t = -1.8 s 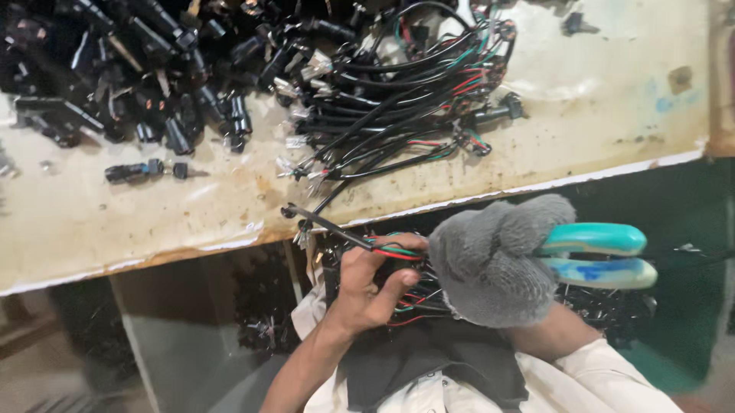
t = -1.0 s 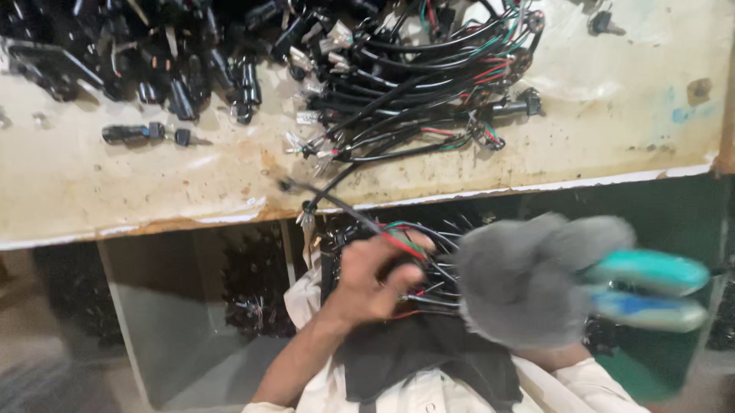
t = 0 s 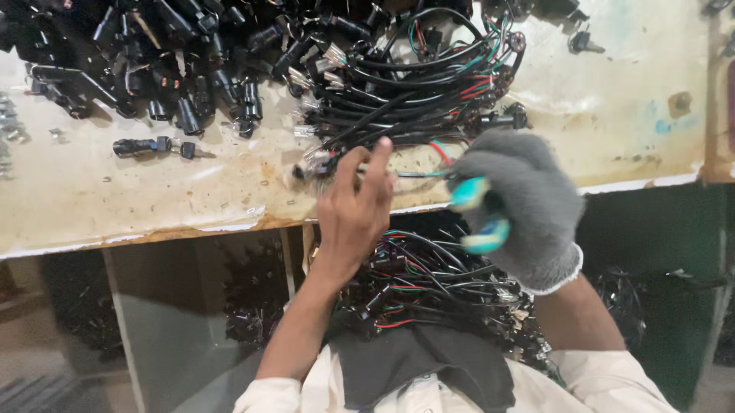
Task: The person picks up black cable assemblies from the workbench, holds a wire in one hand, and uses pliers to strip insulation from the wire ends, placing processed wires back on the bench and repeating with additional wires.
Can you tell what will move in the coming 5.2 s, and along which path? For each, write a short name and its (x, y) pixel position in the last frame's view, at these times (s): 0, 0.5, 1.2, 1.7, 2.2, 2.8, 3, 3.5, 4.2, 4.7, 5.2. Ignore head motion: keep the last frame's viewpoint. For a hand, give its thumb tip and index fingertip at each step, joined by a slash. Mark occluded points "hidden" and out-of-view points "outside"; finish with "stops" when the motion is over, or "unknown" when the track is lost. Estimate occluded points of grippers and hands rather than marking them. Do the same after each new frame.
teal-handled pliers: (478, 215) outside (473, 198) (573, 141) (453, 291) (499, 213) (544, 252) (564, 188) (459, 200) (443, 200) (517, 177)
black cable assembly: (402, 174) (390, 178) (390, 178) (390, 178) (390, 178) (390, 178) (390, 178) (390, 178) (399, 190) (397, 160) (409, 129)
black cable assembly: hidden hidden hidden (440, 136) (400, 179) (407, 165) (406, 175) (395, 185) hidden hidden hidden
black ignition lock barrel: hidden hidden hidden (447, 224) (414, 251) (427, 254) (425, 253) (415, 268) (382, 264) stops
left hand: (393, 185)/(382, 152) (404, 175)/(396, 159) (468, 149)/(484, 124) (469, 242)/(454, 200) (431, 268)/(439, 235) (442, 266)/(441, 233) (442, 266)/(449, 240) (419, 293)/(416, 229) (372, 147)/(362, 127) (367, 127)/(354, 103) (381, 234)/(368, 200)
right hand: (469, 173)/(479, 155) (640, 137)/(665, 107) (482, 180)/(487, 158) (522, 163)/(533, 157) (448, 267)/(448, 248) (450, 237)/(456, 233) (484, 247)/(489, 241) (490, 205)/(500, 204) (477, 212)/(459, 175) (461, 210)/(450, 184) (464, 203)/(474, 191)

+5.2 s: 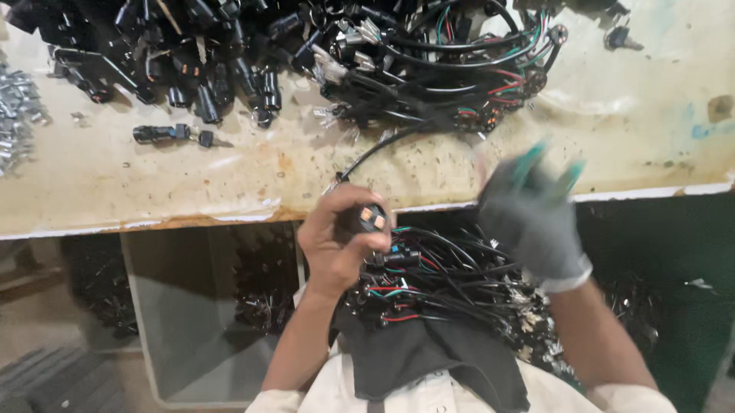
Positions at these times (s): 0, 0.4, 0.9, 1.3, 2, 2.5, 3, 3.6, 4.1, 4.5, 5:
teal-handled pliers: (542, 178) (477, 220) (533, 231) (579, 185) (457, 189) (462, 178) (525, 137) (649, 243) (546, 147) (422, 99) (455, 166)
black cable assembly: (431, 124) (387, 171) (369, 181) (394, 215) hidden hidden hidden hidden hidden hidden hidden
black cable assembly: hidden hidden hidden hidden (415, 145) (422, 147) (423, 141) (383, 174) (389, 177) (477, 286) hidden
black ignition lock barrel: (369, 219) (410, 246) (406, 250) (434, 273) (404, 289) (404, 289) (404, 289) hidden hidden hidden hidden
black ignition lock barrel: (270, 92) (270, 92) (270, 92) (270, 92) (273, 83) (393, 215) (404, 237) (412, 245) (411, 248) (407, 265) (402, 284)
black ignition lock barrel: hidden hidden hidden hidden hidden (250, 85) (250, 85) (250, 85) (250, 85) (250, 85) (269, 94)
left hand: (398, 231)/(386, 196) (426, 254)/(422, 221) (429, 266)/(421, 231) (443, 288)/(450, 230) (292, 102)/(265, 80) (406, 231)/(403, 203) (412, 249)/(423, 224) (428, 254)/(429, 228) (419, 259)/(422, 227) (420, 292)/(437, 244) (287, 98)/(261, 75)
right hand: (484, 202)/(495, 190) (445, 234)/(449, 220) (448, 235)/(464, 230) (513, 209)/(517, 205) (472, 199)/(469, 178) (478, 183)/(486, 161) (480, 164)/(482, 145) (506, 247)/(515, 244) (493, 178)/(494, 166) (409, 113)/(425, 95) (471, 175)/(472, 145)

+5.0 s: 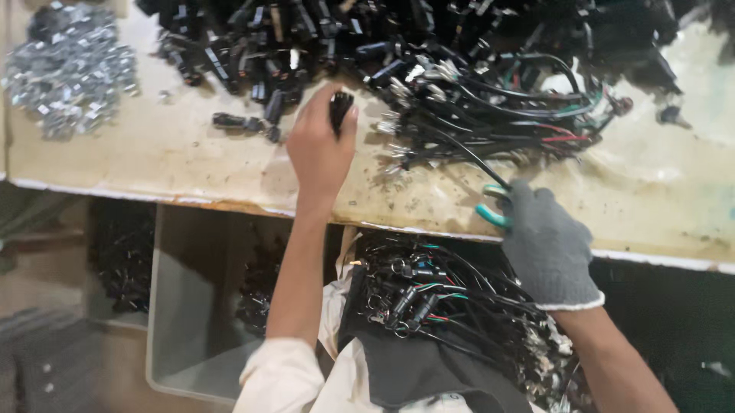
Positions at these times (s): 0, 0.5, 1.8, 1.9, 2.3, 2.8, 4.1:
teal-handled pliers: (495, 206) (469, 310) (617, 225) (581, 213) (559, 250) (521, 202) (574, 218)
black cable assembly: (462, 147) (441, 171) (418, 242) hidden hidden hidden hidden
black cable assembly: hidden hidden hidden hidden (490, 178) (457, 179) (390, 270)
black ignition lock barrel: (340, 110) (433, 262) (451, 288) (443, 294) (409, 316) (409, 316) hidden
black ignition lock barrel: hidden hidden hidden hidden (392, 77) (372, 76) (428, 311)
left hand: (354, 116)/(335, 92) (444, 268)/(459, 242) (461, 308)/(467, 258) (446, 304)/(465, 255) (407, 200)/(407, 174) (377, 95)/(371, 70) (434, 312)/(437, 266)
right hand: (509, 218)/(516, 190) (478, 274)/(469, 243) (542, 249)/(551, 229) (541, 211)/(550, 191) (545, 219)/(553, 200) (525, 217)/(549, 204) (525, 234)/(533, 239)

